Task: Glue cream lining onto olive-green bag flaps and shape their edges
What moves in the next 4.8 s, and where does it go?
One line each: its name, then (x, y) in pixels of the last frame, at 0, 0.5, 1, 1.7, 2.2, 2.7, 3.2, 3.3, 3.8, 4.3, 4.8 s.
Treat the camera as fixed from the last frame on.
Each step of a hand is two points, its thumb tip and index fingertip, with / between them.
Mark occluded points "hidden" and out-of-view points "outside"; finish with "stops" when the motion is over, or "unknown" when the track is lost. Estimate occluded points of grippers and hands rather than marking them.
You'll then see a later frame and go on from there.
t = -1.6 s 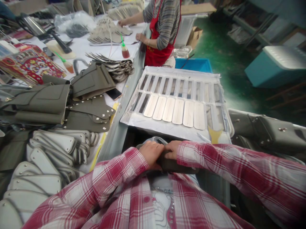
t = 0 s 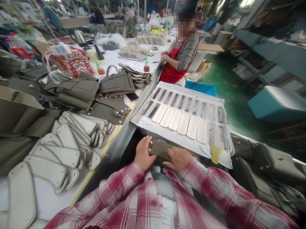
olive-green studded bag panel: (170, 151) (170, 152) (166, 150) (171, 151) (173, 155) (174, 155) (172, 154) (173, 154) (176, 155) (175, 151) (172, 151)
left hand: (155, 154)/(152, 138) (155, 155)/(150, 139) (156, 154)/(149, 138) (166, 159)/(168, 148) (161, 162)/(164, 157) (161, 162)/(165, 159) (163, 161)/(166, 161) (164, 162)/(167, 162) (169, 164)/(173, 149) (169, 165)/(171, 145) (170, 161)/(167, 143)
right hand: (163, 160)/(170, 154) (165, 154)/(166, 155) (165, 154)/(166, 154) (171, 157)/(172, 156) (173, 162)/(170, 159) (171, 164)/(169, 161) (173, 165)/(169, 160) (174, 166)/(170, 160) (180, 168)/(175, 161) (182, 150)/(180, 144) (173, 163)/(175, 146)

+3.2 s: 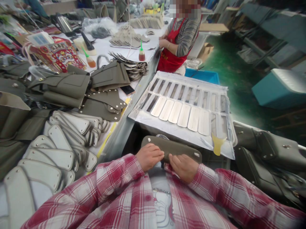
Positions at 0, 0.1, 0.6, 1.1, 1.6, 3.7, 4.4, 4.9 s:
olive-green studded bag panel: (171, 151) (172, 151) (175, 152) (174, 147) (171, 147) (191, 154) (174, 147) (170, 146)
left hand: (162, 158)/(165, 158) (163, 159)/(166, 159) (169, 162)/(172, 145) (169, 161)/(170, 140) (170, 158)/(166, 138) (218, 163)/(206, 167) (150, 140)/(143, 147) (148, 139)/(142, 146)
right hand: (172, 162)/(169, 156) (174, 163)/(170, 156) (180, 165)/(175, 158) (182, 145)/(180, 140) (172, 159)/(174, 141) unknown

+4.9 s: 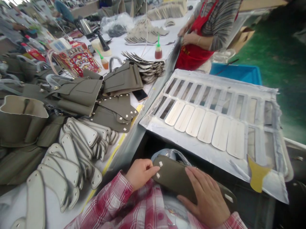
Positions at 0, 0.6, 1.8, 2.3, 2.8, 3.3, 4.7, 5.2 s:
olive-green studded bag panel: (189, 184) (183, 182) (184, 180) (182, 180) (182, 176) (183, 176) (183, 179) (185, 184)
left hand: (159, 167)/(150, 175) (157, 167)/(147, 173) (157, 165)/(149, 172) (156, 168)/(146, 170) (156, 168)/(146, 168) (155, 170)/(147, 168) (156, 166)/(149, 165) (157, 166)/(149, 166)
right hand: (180, 195)/(186, 170) (170, 189)/(176, 165) (166, 182)/(169, 162) (164, 184)/(169, 163) (162, 180)/(164, 159) (161, 183)/(160, 159) (158, 181)/(160, 158) (188, 204)/(186, 182)

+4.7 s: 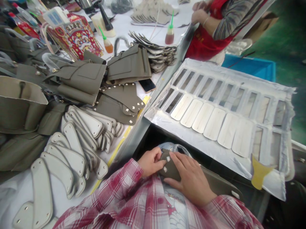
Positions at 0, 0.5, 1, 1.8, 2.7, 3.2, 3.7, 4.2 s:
olive-green studded bag panel: (195, 178) (197, 183) (205, 189) (198, 180) (194, 182) (197, 185) (200, 186) (207, 189)
left hand: (166, 162)/(158, 161) (166, 163)/(158, 162) (191, 197)/(198, 168) (192, 190)/(195, 168) (192, 196)/(193, 168) (192, 198)/(199, 173) (186, 193)/(192, 193) (187, 194)/(189, 189)
right hand: (167, 178)/(170, 155) (199, 202)/(197, 181) (211, 207)/(215, 183) (192, 196)/(199, 168) (191, 179)/(194, 160) (195, 197)/(197, 175) (201, 201)/(192, 188) (235, 225)/(228, 209)

